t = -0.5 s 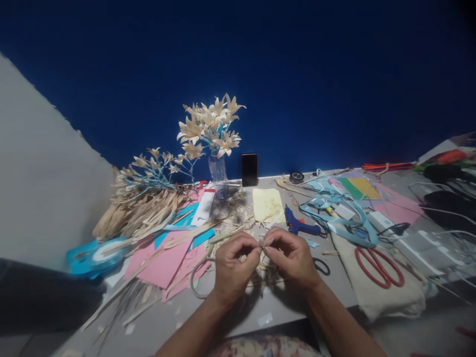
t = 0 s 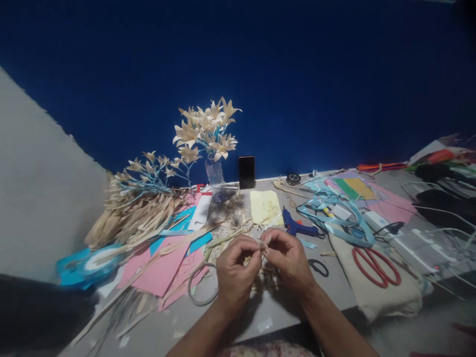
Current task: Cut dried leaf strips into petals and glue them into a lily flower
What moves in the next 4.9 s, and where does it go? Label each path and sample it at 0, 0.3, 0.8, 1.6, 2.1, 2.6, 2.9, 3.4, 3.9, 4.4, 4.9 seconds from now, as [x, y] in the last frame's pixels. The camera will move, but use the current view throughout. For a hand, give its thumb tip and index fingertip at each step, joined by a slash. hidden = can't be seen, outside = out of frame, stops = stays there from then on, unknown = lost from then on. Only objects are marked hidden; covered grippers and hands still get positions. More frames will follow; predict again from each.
small dried-leaf lily flower: [263, 246] [258, 245] [260, 248] [265, 256] [264, 256] [265, 258] [268, 255] [267, 253] [262, 249] [262, 254] [260, 252]
left hand: [259, 250]/[260, 255] [257, 250]/[257, 254] [259, 252]/[258, 257] [264, 257]/[260, 260] [263, 258]/[259, 264] [264, 259]/[260, 256] [265, 257]/[262, 255] [265, 254]/[260, 258] [261, 251]/[259, 259] [259, 255]/[259, 262] [258, 255]/[259, 261]
right hand: [261, 249]/[265, 250] [270, 249]/[269, 240] [277, 240]/[275, 243] [268, 249]/[271, 257] [267, 252]/[270, 260] [274, 246]/[276, 258] [273, 246]/[274, 256] [271, 248]/[273, 258] [267, 253]/[265, 249] [269, 256]/[268, 251] [268, 254]/[266, 258]

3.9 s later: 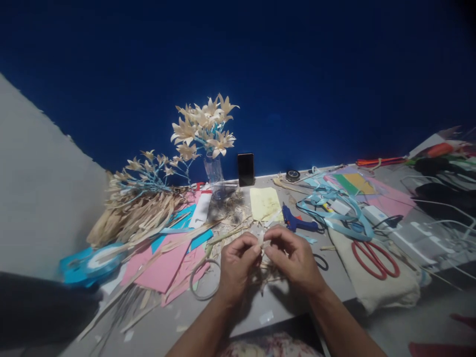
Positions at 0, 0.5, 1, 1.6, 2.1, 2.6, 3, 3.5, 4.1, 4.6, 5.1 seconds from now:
small dried-leaf lily flower: [262, 243] [262, 249] [260, 247] [261, 247] [252, 251] [259, 249] [255, 244] [257, 250] [254, 248] [253, 253] [240, 248]
left hand: [261, 245]/[259, 253] [259, 249]/[260, 256] [258, 250]/[259, 255] [259, 248]/[262, 259] [248, 245]/[255, 253] [257, 248]/[256, 253] [254, 245]/[252, 250] [252, 250]/[253, 256] [256, 244]/[252, 253] [254, 255]/[252, 257] [241, 249]/[238, 254]
right hand: [267, 247]/[265, 243] [269, 250]/[268, 245] [268, 248]/[266, 252] [265, 250]/[266, 251] [270, 248]/[273, 253] [274, 241]/[272, 237] [276, 250]/[268, 253] [264, 254]/[261, 258] [263, 253]/[255, 254] [287, 238]/[279, 238] [304, 258]/[306, 277]

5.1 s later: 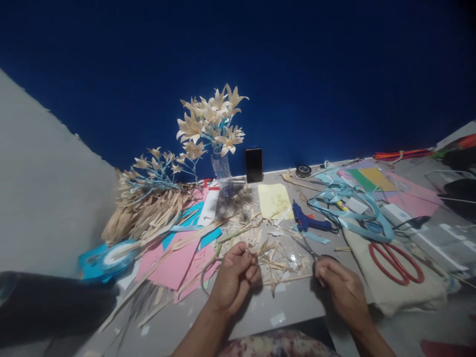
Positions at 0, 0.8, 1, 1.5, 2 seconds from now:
small dried-leaf lily flower: [251, 251] [264, 260] [265, 259] [265, 262] [249, 255]
left hand: [252, 253]/[249, 257] [261, 260]/[259, 267] [261, 261]/[259, 267] [262, 262]/[260, 268] [250, 259]/[248, 261]
right hand: [318, 262]/[319, 281] [270, 259]/[270, 266] [272, 259]/[271, 266] [274, 255]/[270, 264] [285, 267]/[286, 274]

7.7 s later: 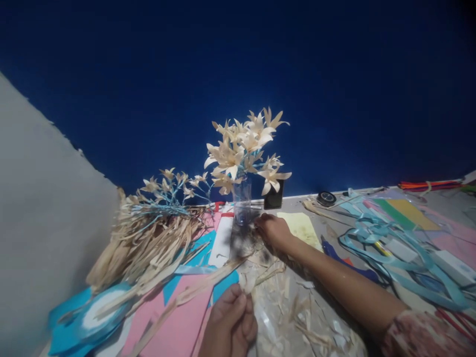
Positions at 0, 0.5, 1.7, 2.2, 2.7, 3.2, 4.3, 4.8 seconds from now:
small dried-leaf lily flower: [247, 284] [249, 285] [287, 317] [298, 339] [314, 339] [317, 331] [310, 280] [313, 285]
left hand: [246, 293]/[244, 298] [249, 296]/[245, 298] [299, 338]/[285, 332] outside/[289, 341] [321, 352]/[301, 342] [319, 334]/[304, 325] [313, 289]/[307, 291] [318, 292]/[310, 297]
right hand: [258, 229]/[257, 229] [259, 229]/[256, 228] [316, 326]/[314, 331] [333, 351]/outside [347, 356]/outside [347, 338]/[338, 346] [331, 288]/[329, 290] [330, 288]/[330, 294]

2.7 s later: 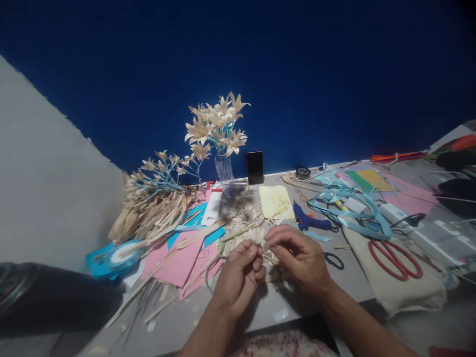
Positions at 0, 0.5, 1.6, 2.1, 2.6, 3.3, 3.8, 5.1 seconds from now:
small dried-leaf lily flower: [259, 244] [263, 241] [267, 220] [266, 219] [266, 219] [267, 222] [265, 223] [269, 236]
left hand: [260, 246]/[253, 249] [262, 241]/[256, 241] [268, 224]/[265, 227] [268, 222]/[265, 228] [267, 224]/[265, 229] [272, 229]/[269, 230] [268, 228]/[262, 231] [274, 238]/[270, 240]
right hand: [272, 244]/[268, 248] [278, 240]/[272, 245] [278, 220]/[279, 224] [275, 218]/[275, 223] [271, 220]/[274, 225] [274, 222]/[278, 227] [283, 219]/[280, 220] [279, 239]/[270, 238]

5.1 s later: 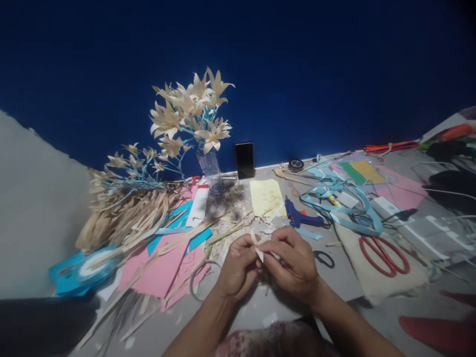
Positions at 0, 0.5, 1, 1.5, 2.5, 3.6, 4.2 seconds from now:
small dried-leaf lily flower: [257, 245] [260, 245] [260, 246] [260, 245] [262, 242] [239, 207] [247, 209]
blue hot glue gun: [297, 217] [297, 217] [297, 217] [297, 217] [297, 217] [298, 214] [293, 250]
left hand: [263, 248]/[258, 248] [256, 244]/[252, 251] [259, 249]/[256, 253] [264, 251]/[262, 258] [268, 248]/[263, 251] [245, 210]/[237, 216] [253, 215]/[247, 218]
right hand: [268, 249]/[258, 249] [267, 247]/[263, 254] [269, 246]/[264, 251] [268, 247]/[265, 252] [274, 245]/[269, 246] [311, 219]/[304, 210] [306, 262]/[286, 250]

